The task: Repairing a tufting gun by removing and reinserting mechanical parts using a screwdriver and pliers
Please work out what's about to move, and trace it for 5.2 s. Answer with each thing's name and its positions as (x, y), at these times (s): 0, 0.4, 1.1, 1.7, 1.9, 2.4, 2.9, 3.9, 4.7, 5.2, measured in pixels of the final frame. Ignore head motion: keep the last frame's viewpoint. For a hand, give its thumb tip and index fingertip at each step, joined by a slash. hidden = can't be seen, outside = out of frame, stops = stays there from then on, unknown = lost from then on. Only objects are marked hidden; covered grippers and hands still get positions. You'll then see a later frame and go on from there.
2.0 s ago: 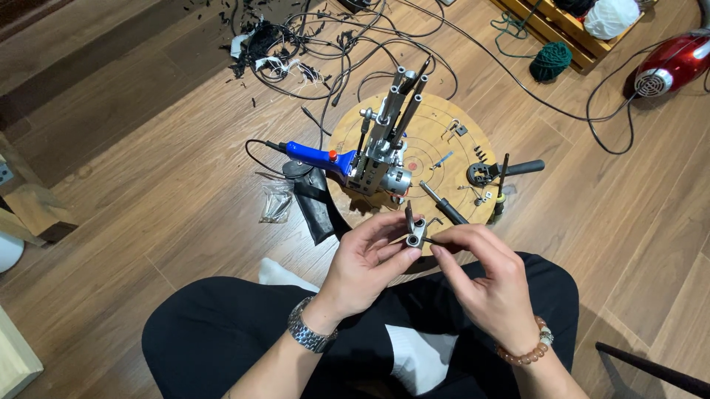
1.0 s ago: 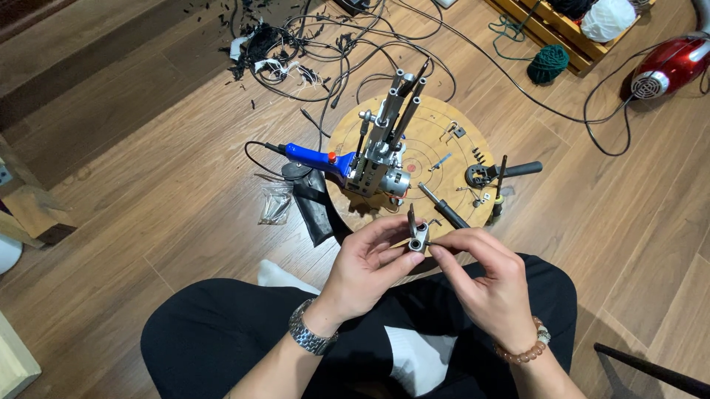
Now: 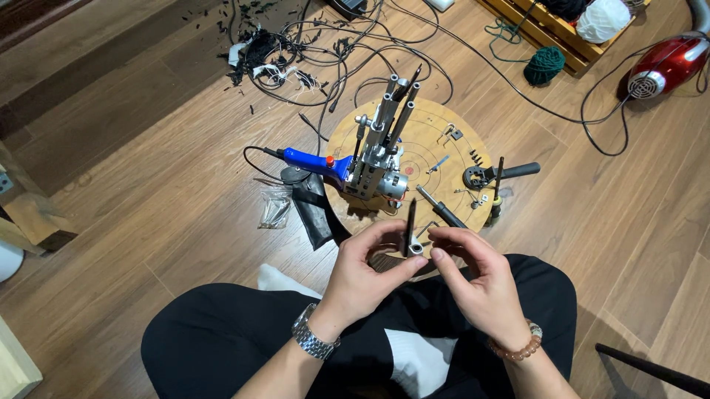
metal block with long needle: (413, 242) (398, 248) (411, 252) (410, 254) (409, 253) (406, 253) (408, 255) (410, 255) (418, 266) (424, 259)
left hand: (422, 260)/(411, 227) (422, 259)/(411, 235) (408, 248)/(414, 219) (407, 245)/(414, 224) (405, 244)/(410, 221) (397, 235)/(409, 219) (399, 238)/(402, 223) (403, 241)/(411, 227) (411, 259)/(426, 241) (409, 250)/(425, 228)
right hand: (435, 254)/(430, 233) (423, 262)/(417, 245) (430, 262)/(420, 240) (427, 265)/(421, 245) (425, 263)/(420, 244) (425, 266)/(419, 249) (425, 270)/(418, 257) (428, 266)/(420, 252) (421, 283)/(418, 246) (425, 278)/(418, 248)

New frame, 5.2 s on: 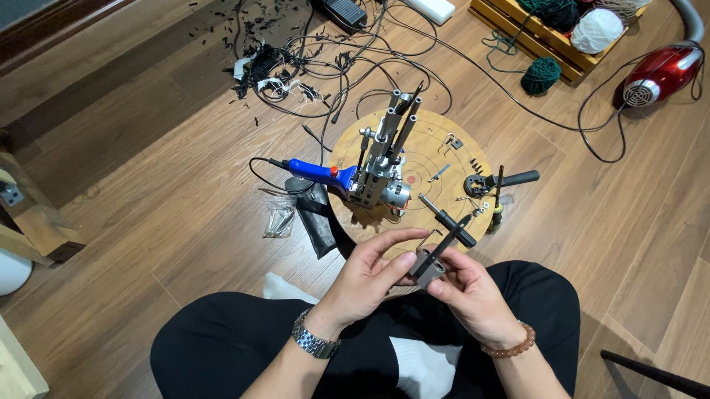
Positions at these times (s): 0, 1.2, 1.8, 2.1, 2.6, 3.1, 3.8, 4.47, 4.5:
tufting gun with blue handle: (372, 177) (377, 172) (381, 171) (376, 167) (374, 166) (372, 166) (366, 155) (356, 160) (356, 160)
metal block with long needle: (427, 266) (445, 247) (463, 223) (459, 162) (423, 86) (412, 88) stops
left hand: (413, 257)/(428, 235) (387, 200)/(360, 136) (380, 196)/(371, 154) (378, 195)/(362, 152) (380, 189)/(358, 158) (379, 188)/(356, 157) (368, 113)/(368, 106) (291, 101)/(293, 90) (284, 101)/(287, 93)
right hand: (429, 284)/(421, 255) (451, 264)/(451, 239) (466, 239)/(465, 213) (457, 186)/(460, 147) (424, 115)/(413, 60) (415, 117)/(403, 62) stops

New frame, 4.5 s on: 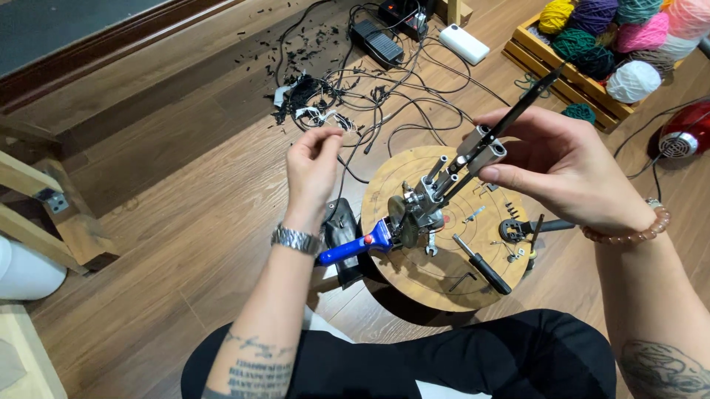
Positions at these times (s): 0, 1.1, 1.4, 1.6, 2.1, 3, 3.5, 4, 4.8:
tufting gun with blue handle: (418, 211) (437, 184) (437, 187) (437, 185) (439, 184) (442, 183) (447, 204) (448, 212) (441, 196)
black-handled screwdriver: (483, 265) (483, 265) (483, 265) (483, 265) (483, 265) (483, 265) (483, 265) (512, 220) (589, 84)
left hand: (340, 141)/(343, 133) (473, 189)/(474, 120) (478, 184)/(483, 124) (469, 181)/(483, 129) (474, 181)/(480, 137) (485, 179)/(474, 155) (506, 178)/(483, 145) (502, 176)/(483, 135) (494, 182)/(470, 148)
right hand: (485, 177)/(474, 123) (485, 184)/(483, 144) (485, 185)/(484, 147) (487, 182)/(483, 146) (489, 185)/(480, 149) (486, 172)/(486, 147) (507, 179)/(490, 160) (508, 212)/(504, 207) (569, 91)/(593, 51)

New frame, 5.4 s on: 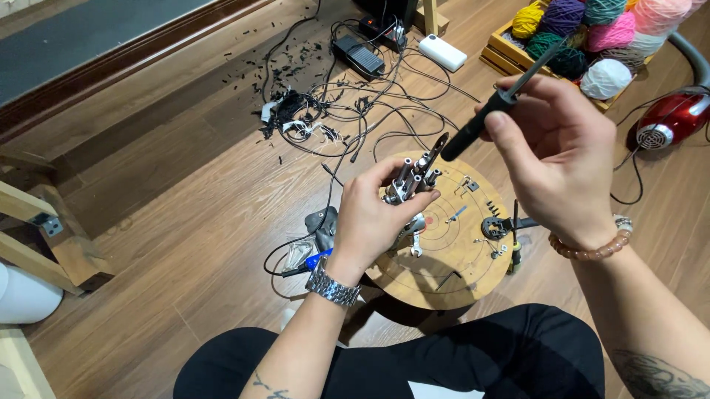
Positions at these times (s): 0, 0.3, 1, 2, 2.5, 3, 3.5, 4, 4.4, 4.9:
metal block with long needle: (425, 172) (424, 175) (418, 169) (417, 174) (416, 169) (419, 165) (420, 164) (419, 165) (425, 158) (426, 156)
black-handled screwdriver: (496, 105) (459, 193) (438, 232) (434, 239) stops
left hand: (434, 194)/(423, 168) (433, 196)/(420, 164) (426, 182)/(404, 162) (415, 199)/(394, 172) (409, 206)/(387, 172) (412, 207)/(388, 169) (414, 208)/(387, 169) (410, 206)/(390, 171) (409, 206)/(395, 173) (411, 206)/(398, 174)
right hand: (489, 120)/(500, 85) (453, 192)/(453, 173) (434, 232)/(443, 219) (420, 192)/(405, 168) (419, 191)/(399, 170) (427, 180)/(410, 156) (427, 180)/(411, 155) (427, 181)/(410, 157) (432, 174)/(417, 142) (433, 172)/(417, 140)

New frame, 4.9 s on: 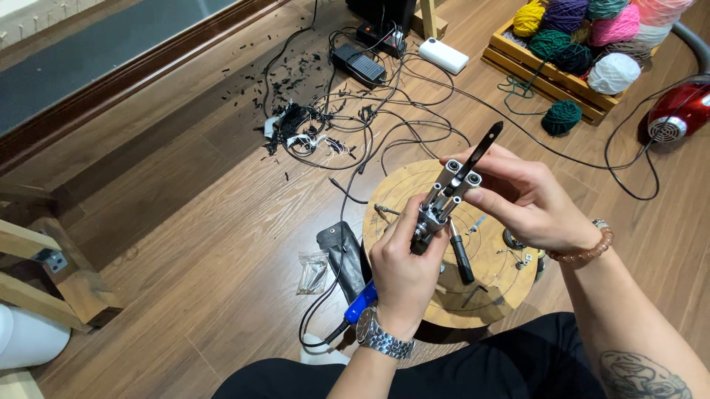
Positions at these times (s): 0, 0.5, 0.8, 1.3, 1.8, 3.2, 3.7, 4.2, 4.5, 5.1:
metal block with long needle: (459, 176) (457, 175) (457, 175) (592, 31) (465, 179) (467, 206) stops
left hand: (442, 228)/(427, 195) (451, 224)/(417, 188) (442, 224)/(426, 193) (448, 223)/(421, 190) (454, 222)/(424, 190) (423, 238)/(416, 223) (433, 242)/(417, 229) (443, 252)/(413, 228) (443, 254)/(414, 233) (419, 240)/(412, 229)
right hand: (467, 194)/(446, 159) (466, 191)/(444, 158) (465, 192)/(445, 155) (600, 42)/outside (456, 195)/(463, 177) (458, 224)/(453, 219) (459, 236)/(453, 235) (461, 251)/(452, 248) (464, 253)/(456, 250) (458, 254)/(450, 251)

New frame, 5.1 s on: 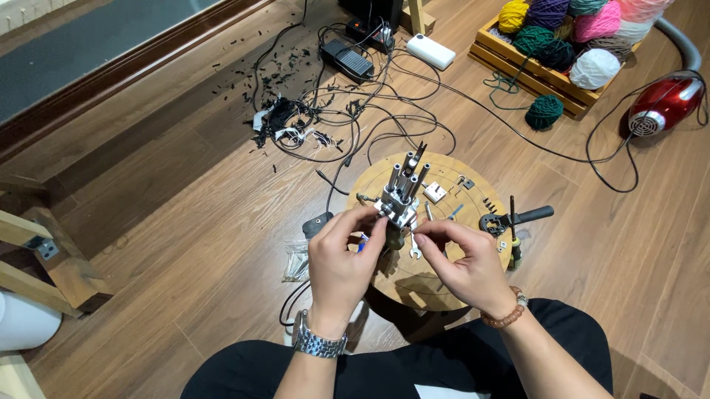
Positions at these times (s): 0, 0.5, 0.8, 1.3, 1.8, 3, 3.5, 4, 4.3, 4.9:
left hand: (382, 221)/(376, 210) (391, 223)/(372, 206) (381, 218)/(379, 212) (383, 218)/(379, 211) (375, 210)/(380, 220) (435, 270)/(429, 271) (394, 220)/(379, 200) (389, 221)/(381, 207) (390, 220)/(381, 207) (380, 223)/(374, 213)
right hand: (420, 234)/(412, 231) (418, 236)/(409, 233) (417, 236)/(409, 235) (416, 237)/(410, 233) (413, 242)/(406, 239) (455, 260)/(452, 251) (471, 259)/(473, 261) (424, 219)/(423, 202) (401, 217)/(407, 196) (401, 213)/(408, 196)

